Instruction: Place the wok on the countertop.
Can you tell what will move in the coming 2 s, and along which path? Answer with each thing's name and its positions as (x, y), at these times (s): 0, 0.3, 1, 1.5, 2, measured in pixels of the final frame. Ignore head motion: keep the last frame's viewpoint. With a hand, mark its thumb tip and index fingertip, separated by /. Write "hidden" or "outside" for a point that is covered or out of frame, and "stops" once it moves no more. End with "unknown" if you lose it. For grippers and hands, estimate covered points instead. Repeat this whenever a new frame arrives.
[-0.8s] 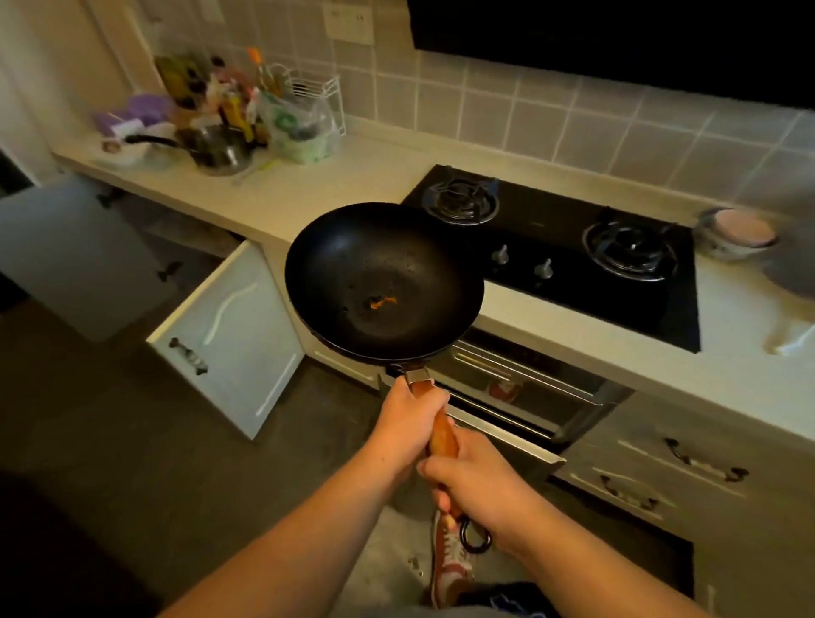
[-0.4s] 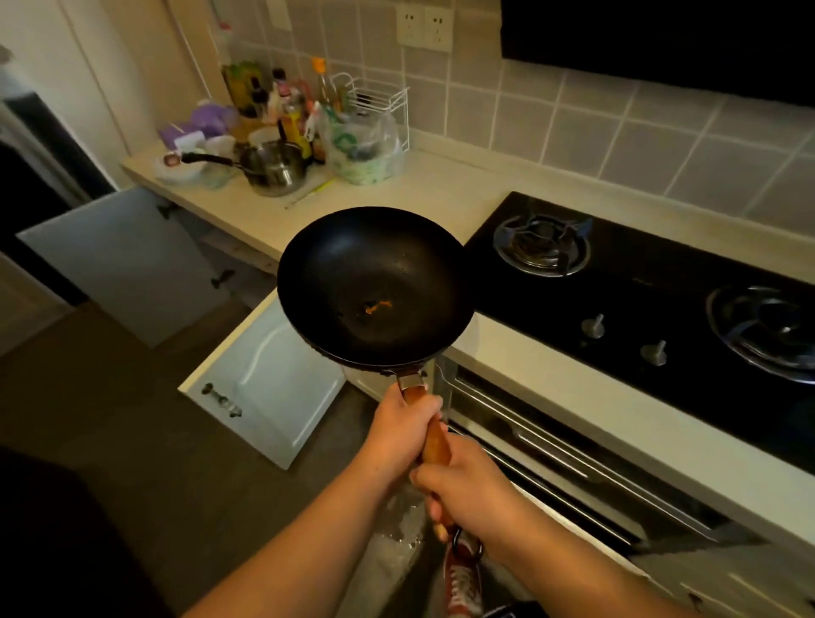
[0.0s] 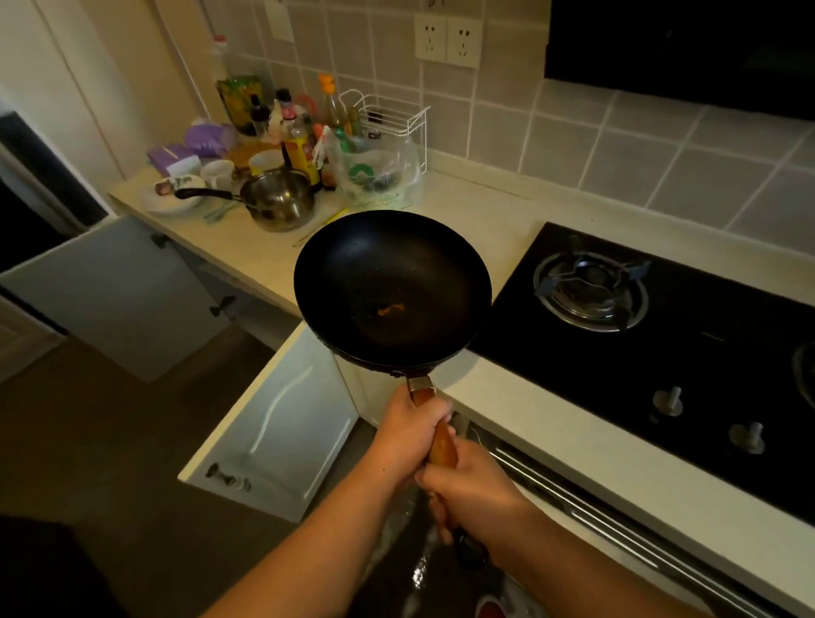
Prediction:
black wok with wooden handle: (392, 294) (371, 250) (407, 231) (419, 226) (427, 221)
left hand: (450, 408)/(446, 406) (399, 358)/(400, 352) (400, 312)/(402, 308) (407, 300)/(413, 297) (417, 294)/(421, 292)
right hand: (420, 481)/(414, 477) (345, 399)/(343, 399) (345, 335)/(343, 332) (355, 319)/(352, 315) (367, 315)/(368, 314)

